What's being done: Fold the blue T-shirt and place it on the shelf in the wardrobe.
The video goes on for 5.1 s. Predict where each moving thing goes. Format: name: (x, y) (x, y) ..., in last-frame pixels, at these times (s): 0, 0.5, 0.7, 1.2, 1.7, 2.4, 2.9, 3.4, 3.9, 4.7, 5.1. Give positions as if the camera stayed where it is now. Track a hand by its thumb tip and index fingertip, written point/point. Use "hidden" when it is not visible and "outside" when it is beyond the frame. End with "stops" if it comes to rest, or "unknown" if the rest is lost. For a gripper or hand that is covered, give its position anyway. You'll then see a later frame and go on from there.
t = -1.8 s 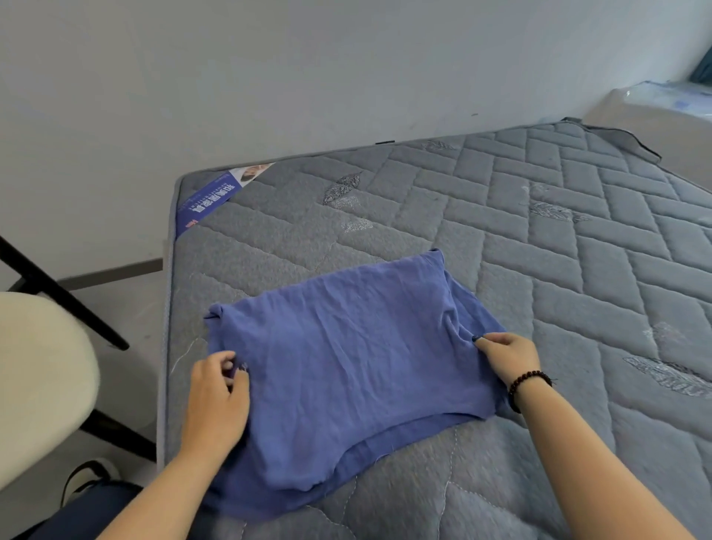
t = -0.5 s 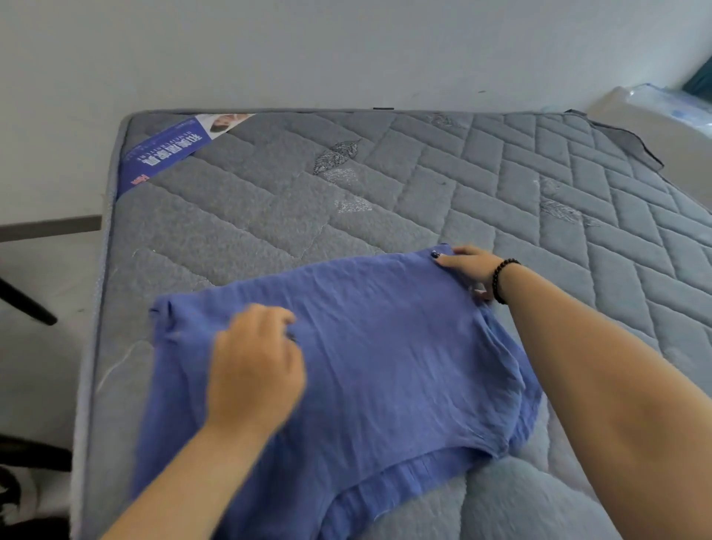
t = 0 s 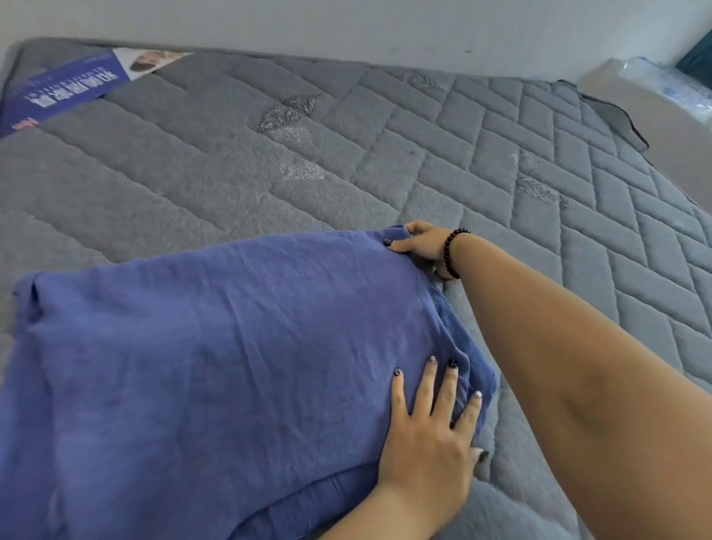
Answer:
blue T-shirt: (239, 384) (237, 384) (229, 392) (132, 443) (110, 458) (124, 451) (119, 507) (59, 430) (131, 340) (137, 350) (144, 384)
left hand: (477, 459)/(465, 402) (459, 418)/(473, 412) (408, 401)/(432, 374) outside/(46, 533) outside outside outside outside outside (32, 342)/(23, 375) (53, 401)/(63, 400)
right hand: (384, 248)/(397, 239) (390, 244)/(388, 236) (398, 222)/(396, 229) (170, 167)/(168, 186) outside/(24, 243) (254, 485)/(277, 434) (295, 538)/(271, 526) (254, 373)/(222, 350) (249, 333)/(275, 316) (210, 321)/(244, 324) (215, 337)/(226, 327)

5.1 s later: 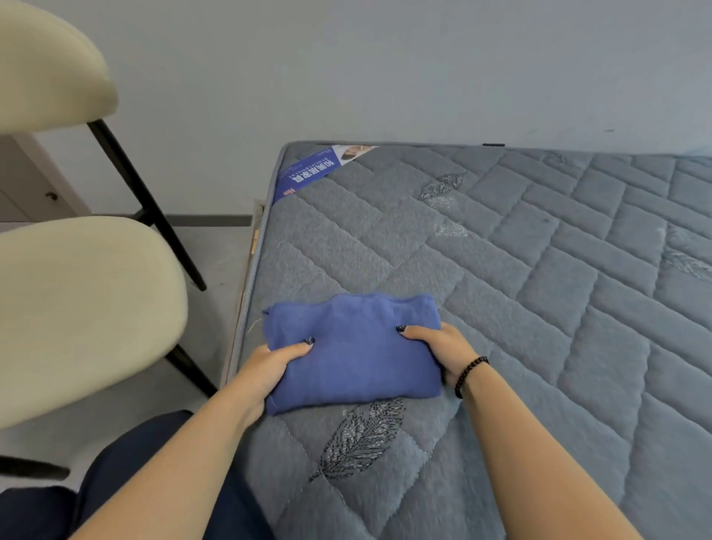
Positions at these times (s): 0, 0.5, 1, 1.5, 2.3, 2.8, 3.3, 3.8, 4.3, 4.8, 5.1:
blue T-shirt: (353, 352) (324, 420) (104, 441) outside hidden hidden hidden hidden hidden hidden hidden
left hand: (313, 346)/(311, 349) (252, 406)/(253, 386) outside outside unknown
right hand: (398, 331)/(399, 329) (386, 416)/(380, 393) (186, 392)/(176, 370) outside unknown

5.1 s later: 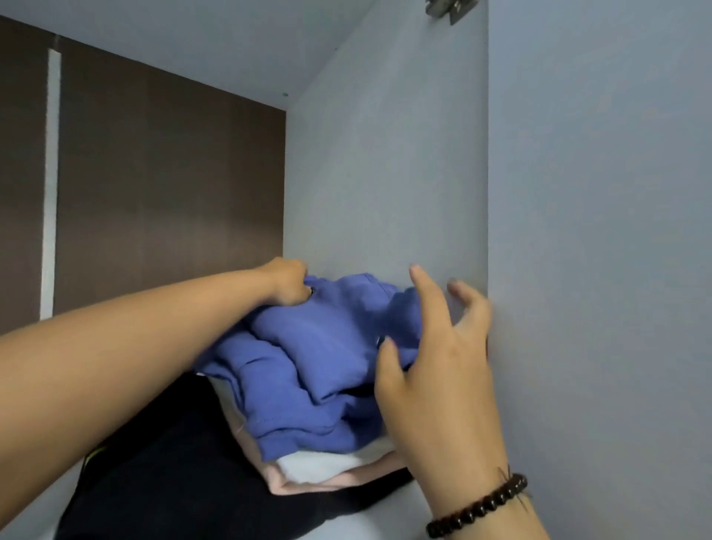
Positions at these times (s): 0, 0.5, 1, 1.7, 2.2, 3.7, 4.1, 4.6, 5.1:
blue T-shirt: (339, 328) (341, 336) (338, 331) (347, 342) stops
left hand: (308, 288)/(300, 286) (332, 308)/(329, 307) (306, 303)/(296, 296) unknown
right hand: (388, 337)/(403, 259) (304, 350)/(340, 331) (316, 358)/(351, 333) unknown

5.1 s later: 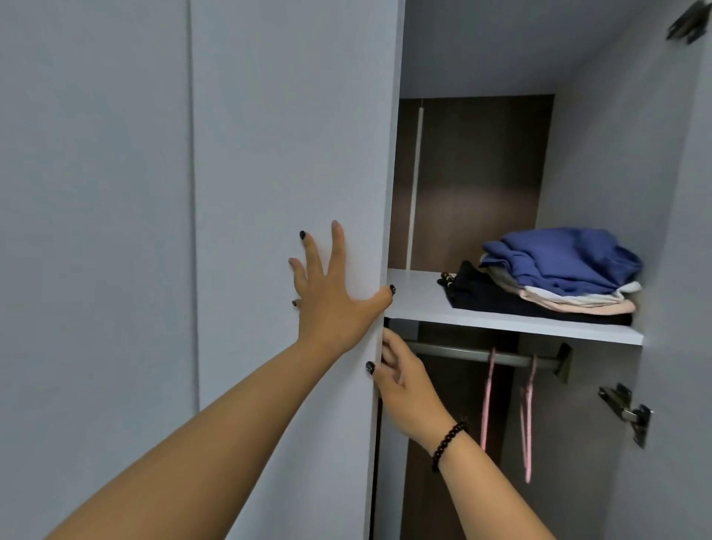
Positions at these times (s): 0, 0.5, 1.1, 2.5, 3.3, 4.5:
white wardrobe door: (291, 267) (298, 269) (298, 269) (300, 239) stops
white wardrobe door with black handle: (679, 323) (679, 323) (679, 323) (679, 323) outside (559, 261)
left hand: (393, 284)/(333, 221) (411, 276)/(355, 224) (413, 271)/(361, 225) outside outside (488, 174)/(464, 106)
right hand: (370, 366)/(361, 330) (391, 345)/(388, 333) (395, 334)/(402, 339) outside unknown

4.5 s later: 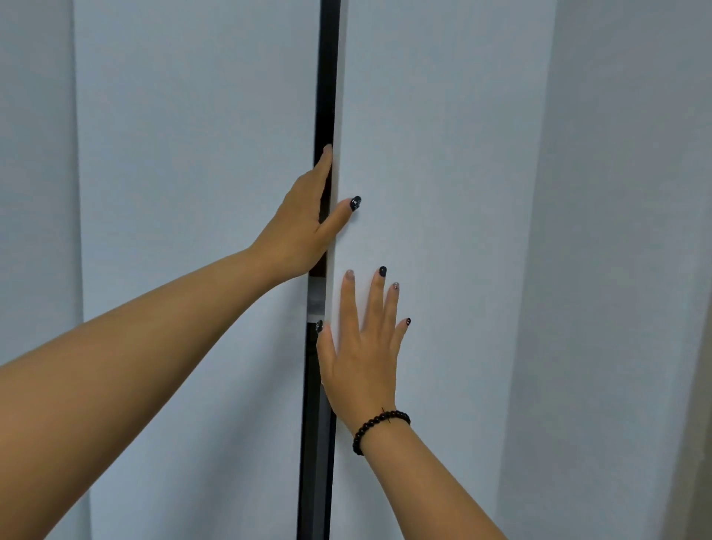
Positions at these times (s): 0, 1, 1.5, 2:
white wardrobe door with black handle: (428, 267) (420, 249) (418, 251) (415, 256)
left hand: (355, 195)/(337, 138) (325, 214)/(310, 170) (324, 223)/(312, 180) (324, 223)/(312, 180)
right hand: (328, 321)/(356, 274) (308, 304)/(330, 271) stops

